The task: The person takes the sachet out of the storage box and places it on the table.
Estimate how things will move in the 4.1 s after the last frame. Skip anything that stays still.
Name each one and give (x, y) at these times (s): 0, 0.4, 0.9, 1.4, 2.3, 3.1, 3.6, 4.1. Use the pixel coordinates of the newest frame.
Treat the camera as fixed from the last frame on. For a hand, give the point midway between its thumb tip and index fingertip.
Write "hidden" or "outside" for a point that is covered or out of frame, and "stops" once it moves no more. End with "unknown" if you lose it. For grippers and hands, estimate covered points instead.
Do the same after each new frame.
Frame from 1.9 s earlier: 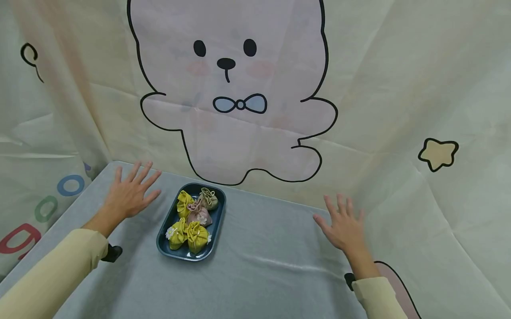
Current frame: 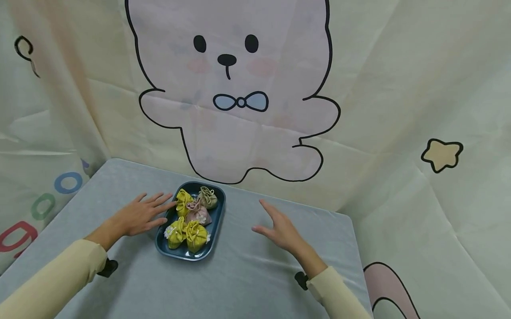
right hand: (259, 214) (243, 216) (227, 219) (211, 221) (194, 229) stops

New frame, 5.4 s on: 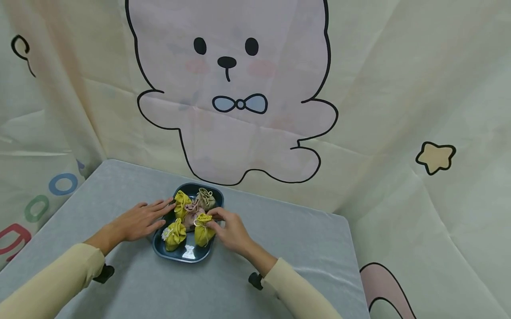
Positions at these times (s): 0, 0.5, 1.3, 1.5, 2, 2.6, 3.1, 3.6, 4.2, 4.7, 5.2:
yellow drawstring sachet: (204, 231) (229, 222) (263, 223) (266, 223) stops
right hand: (207, 221) (234, 214) (271, 215) (274, 216) (277, 218) (272, 213) (246, 207) (224, 209) (198, 218) (185, 227) (176, 231)

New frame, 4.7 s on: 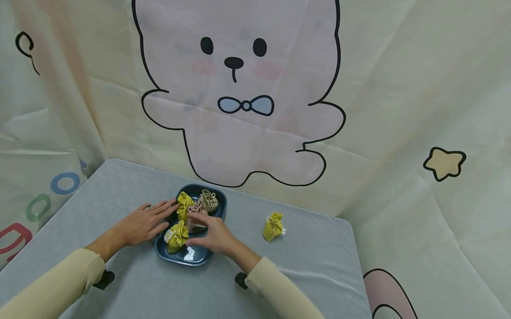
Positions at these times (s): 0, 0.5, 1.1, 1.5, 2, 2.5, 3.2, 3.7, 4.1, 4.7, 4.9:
yellow drawstring sachet: (176, 237) (176, 237) (176, 237) (173, 238) (176, 238) (180, 238) (202, 223) (231, 211) (249, 213) (250, 221) (248, 222)
right hand: (188, 229) (179, 233) (175, 235) (175, 234) (180, 234) (186, 231) (210, 215) (239, 205) (256, 208) (258, 217) (257, 217)

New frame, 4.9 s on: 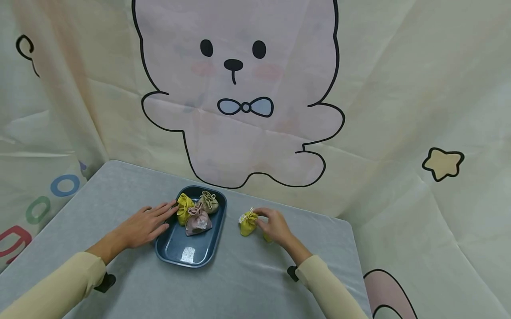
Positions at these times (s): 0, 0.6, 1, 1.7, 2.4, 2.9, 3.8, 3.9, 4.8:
pink drawstring sachet: (198, 221) (198, 221) (198, 221) (198, 221) (198, 221) (193, 220) (196, 226) (197, 226) (212, 214)
right hand: (257, 218) (249, 209) (227, 206) (203, 213) (196, 211) (194, 210) (198, 213) (199, 213) (219, 201)

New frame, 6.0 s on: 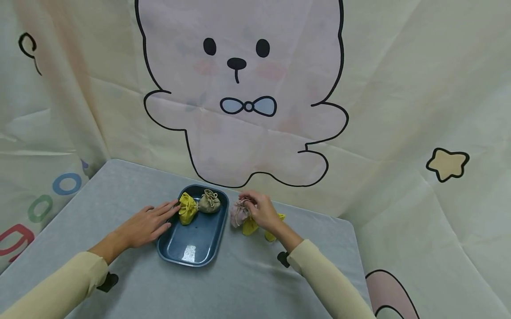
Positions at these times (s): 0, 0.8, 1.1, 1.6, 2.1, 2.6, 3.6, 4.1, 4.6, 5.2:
pink drawstring sachet: (239, 214) (232, 220) (230, 222) stops
gray-green drawstring sachet: (209, 202) (209, 202) (209, 202) (209, 202) (209, 202) (209, 202) (206, 203) (206, 207) (207, 209) (213, 214)
right hand: (243, 200) (238, 207) (237, 208) (231, 202) (218, 198) (211, 194) (209, 196) (209, 197) (211, 199) (218, 203)

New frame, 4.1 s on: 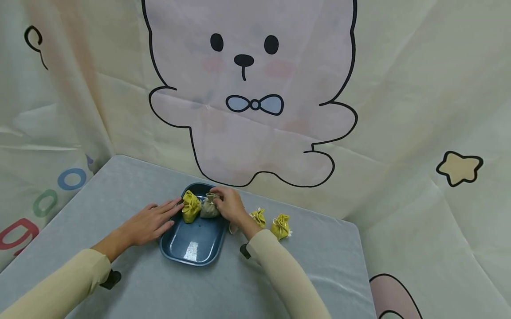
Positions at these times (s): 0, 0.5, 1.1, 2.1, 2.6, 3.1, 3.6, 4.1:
gray-green drawstring sachet: (210, 206) (211, 209) (217, 213) (230, 228) (234, 237) (235, 243) stops
right hand: (213, 196) (215, 198) (222, 202) (237, 216) (241, 226) (241, 234) (240, 236) (237, 227)

